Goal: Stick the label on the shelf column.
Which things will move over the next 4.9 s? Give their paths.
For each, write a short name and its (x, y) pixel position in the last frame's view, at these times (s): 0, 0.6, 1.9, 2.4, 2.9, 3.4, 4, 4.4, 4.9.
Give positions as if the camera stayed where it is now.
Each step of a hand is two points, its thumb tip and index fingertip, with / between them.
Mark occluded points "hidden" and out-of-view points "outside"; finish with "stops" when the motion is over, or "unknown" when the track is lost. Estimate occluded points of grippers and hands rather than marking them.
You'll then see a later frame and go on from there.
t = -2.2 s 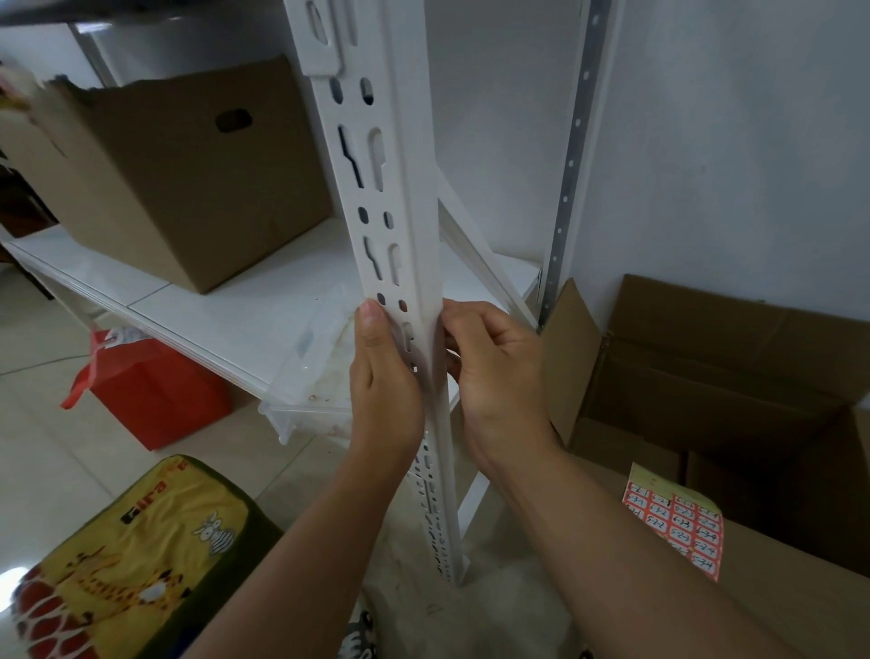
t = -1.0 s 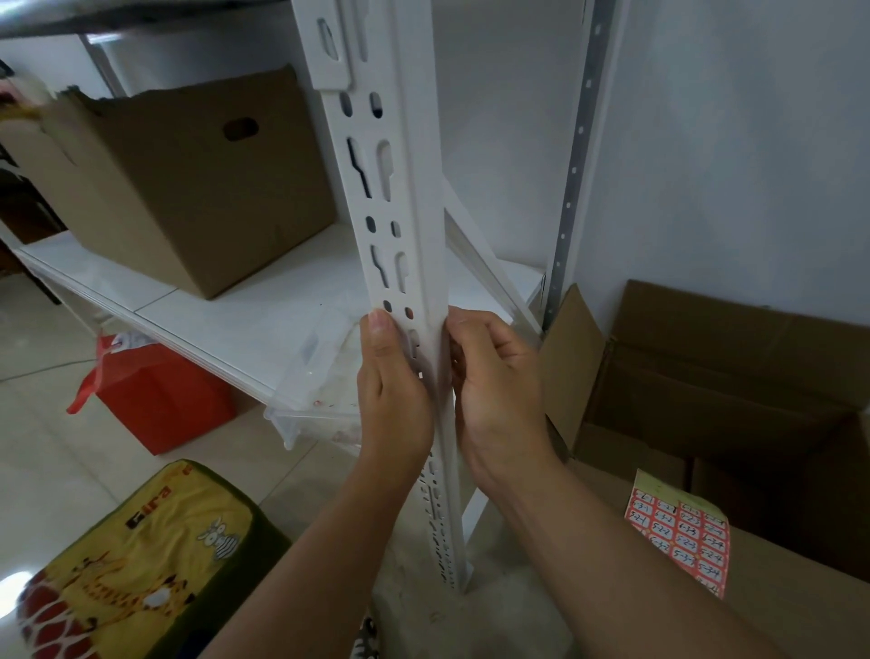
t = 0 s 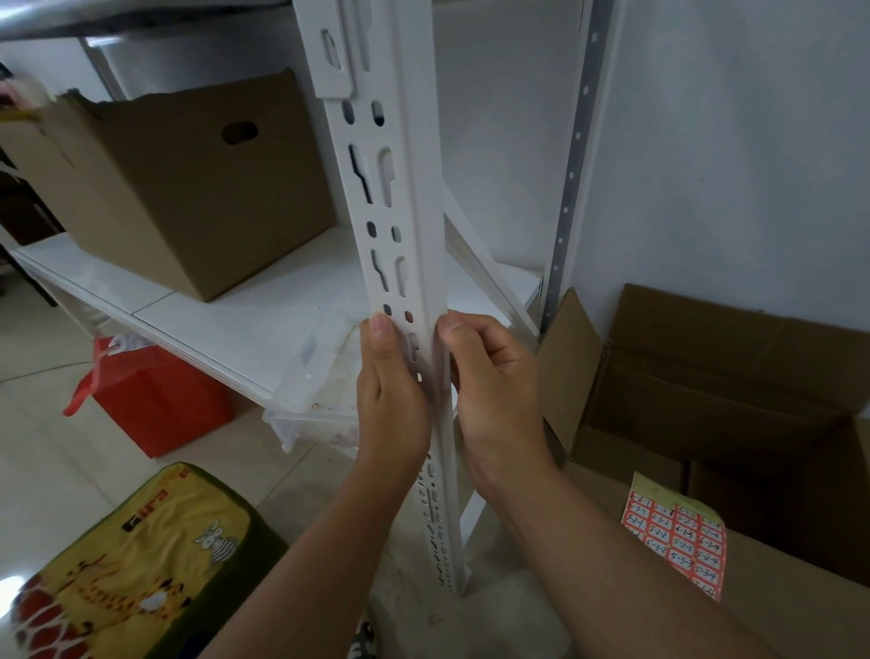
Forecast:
left hand: (374, 319)/(433, 322) (379, 324)/(423, 319) (439, 264)/(377, 247) (435, 271)/(377, 253) (439, 267)/(378, 253) (434, 275)/(378, 255) (440, 271)/(378, 253) (438, 268)/(375, 250) (451, 355)/(451, 327)
right hand: (443, 321)/(426, 322) (439, 329)/(425, 319) (441, 324)/(423, 319) (437, 320)/(434, 341) (432, 328)/(443, 339) (439, 333)/(439, 337) (438, 332)/(429, 329) (442, 332)/(422, 325) (478, 351)/(450, 365)

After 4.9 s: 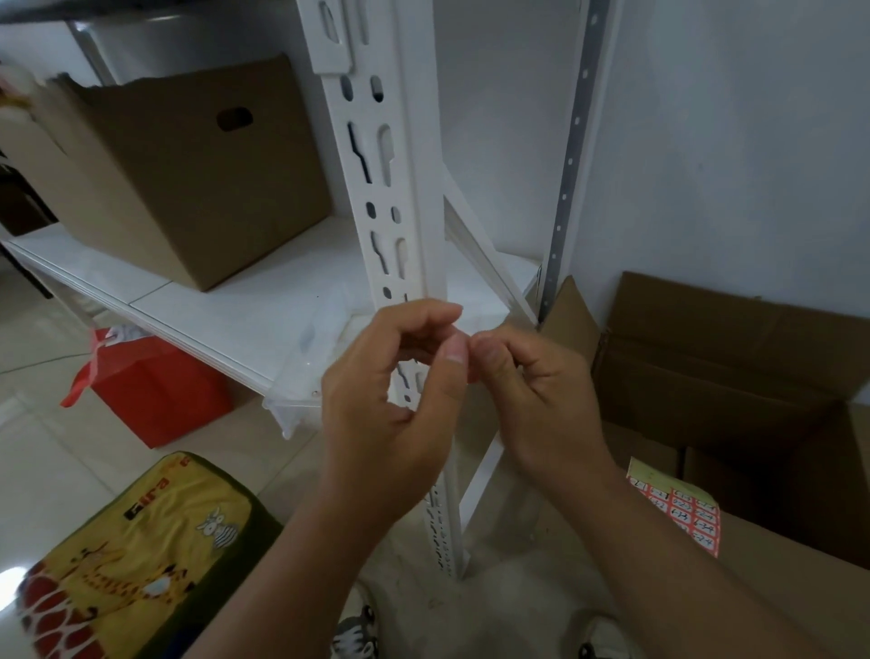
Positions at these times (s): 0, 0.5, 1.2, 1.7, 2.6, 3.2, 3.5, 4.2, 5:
left hand: (451, 335)/(451, 307) (483, 351)/(476, 331) (495, 379)/(475, 370) (324, 285)/(331, 336) (395, 303)/(426, 303) (396, 299)/(422, 310) (400, 297)/(424, 309) (436, 304)/(382, 240) (437, 305)/(360, 240)
right hand: (478, 332)/(450, 348) (490, 326)/(493, 342) (477, 345)/(487, 340) (473, 332)/(462, 342) (453, 316)/(445, 306) (451, 314)/(451, 304) (451, 309)/(448, 300) (508, 301)/(486, 329) (458, 334)/(431, 346)

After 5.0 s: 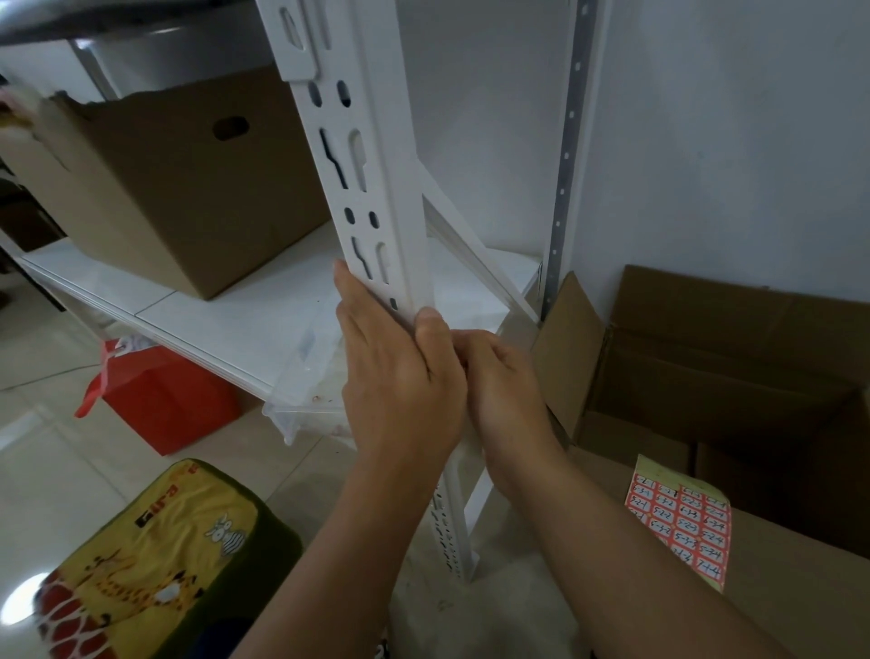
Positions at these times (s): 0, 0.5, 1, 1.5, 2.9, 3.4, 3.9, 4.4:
left hand: (424, 309)/(344, 245) (427, 316)/(335, 254) (425, 310)/(332, 255) (417, 312)/(333, 261) (423, 322)/(351, 253) (421, 327)/(342, 257) (426, 306)/(345, 251) (426, 310)/(341, 255)
right hand: (449, 337)/(423, 349) (453, 334)/(430, 362) (456, 335)/(436, 367) (459, 330)/(438, 366) (457, 329)/(433, 364) (456, 327)/(434, 362) (471, 334)/(431, 364) (472, 329)/(427, 360)

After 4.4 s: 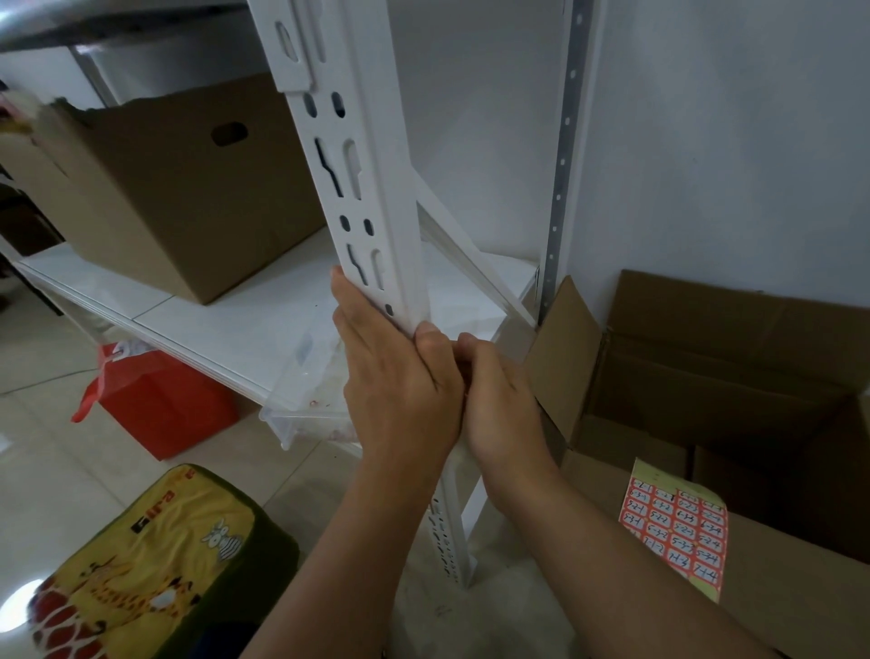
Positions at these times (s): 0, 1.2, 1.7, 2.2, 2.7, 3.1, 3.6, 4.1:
left hand: (421, 315)/(337, 261) (421, 302)/(332, 261) (422, 324)/(332, 270) (429, 292)/(320, 253) (429, 300)/(324, 248) (425, 326)/(336, 265) (439, 356)/(444, 343) (452, 372)/(453, 363)
right hand: (467, 334)/(422, 366) (479, 333)/(430, 362) (484, 329)/(422, 360) (486, 324)/(425, 366) (491, 325)/(429, 364) (488, 324)/(422, 354) (504, 334)/(473, 352) (448, 402)/(458, 371)

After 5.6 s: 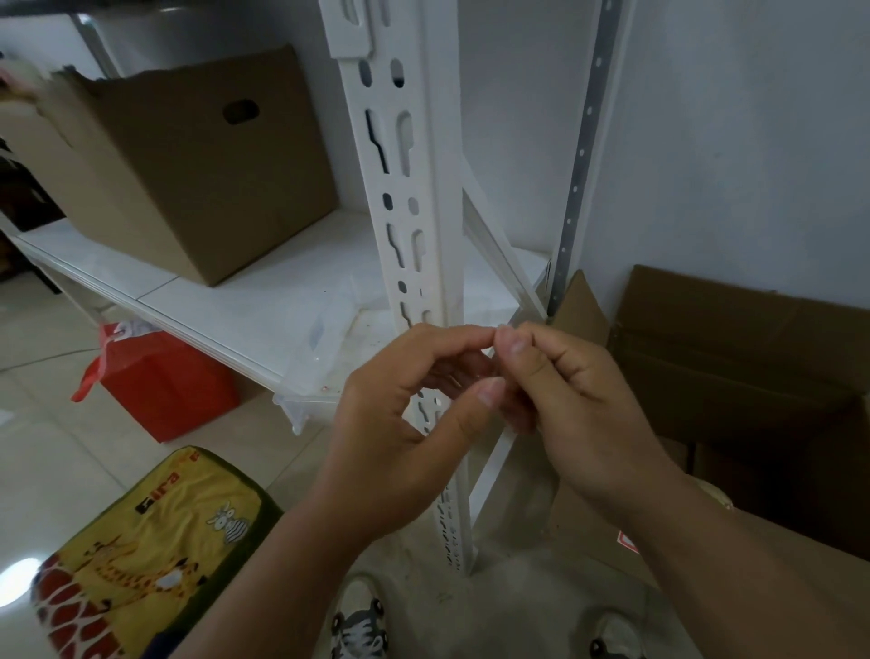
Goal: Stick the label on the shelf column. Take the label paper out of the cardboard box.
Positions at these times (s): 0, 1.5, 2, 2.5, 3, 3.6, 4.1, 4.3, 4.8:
yellow sheet of red-bordered labels: (714, 495) (714, 495) (714, 495) (714, 495) (706, 518) (716, 518) (821, 495) outside outside
left hand: (498, 375)/(503, 330) (473, 288)/(378, 229) (474, 335)/(414, 248) (596, 436)/(612, 427) (667, 486)/(657, 492) (665, 485)/(659, 489) (665, 397)/(662, 392) (647, 386)/(636, 380) (597, 340)/(589, 331)
right hand: (508, 335)/(483, 388) (498, 348)/(500, 321) (527, 343)/(533, 398) (656, 395)/(663, 442) (711, 511)/(716, 528) (708, 502)/(714, 511) (740, 438)/(741, 436) (756, 467)/(748, 452) (767, 381)/(763, 359)

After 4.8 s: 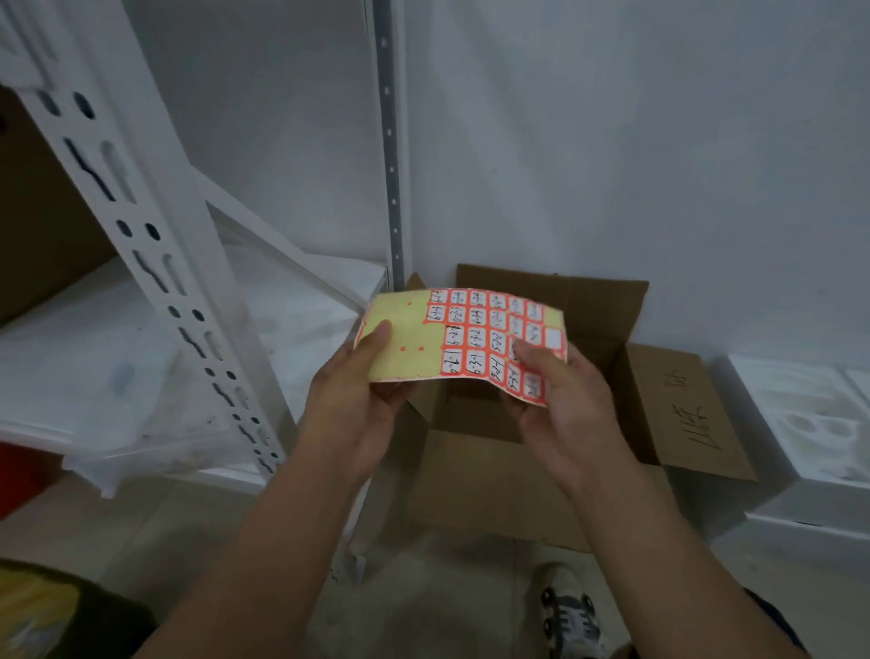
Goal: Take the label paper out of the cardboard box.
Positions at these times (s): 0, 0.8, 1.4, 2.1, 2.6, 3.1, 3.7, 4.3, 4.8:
yellow sheet of red-bordered labels: (462, 340) (473, 373) (471, 364) (481, 360) (494, 369) (487, 383) (484, 386) (485, 382) (456, 376)
left hand: (392, 334)/(390, 327) (446, 347)/(429, 338) (441, 340)/(443, 330) (454, 346)/(453, 327) (459, 358)/(466, 351) (455, 366)/(460, 360) (456, 364)/(459, 365) (447, 346)/(446, 356) (437, 360)/(406, 304)
right hand: (511, 344)/(511, 328) (476, 359)/(467, 345) (468, 363)/(464, 346) (475, 355)/(470, 339) (467, 354)/(462, 354) (465, 367)/(455, 369) (466, 366)/(459, 367) (471, 366)/(463, 354) (480, 346)/(553, 280)

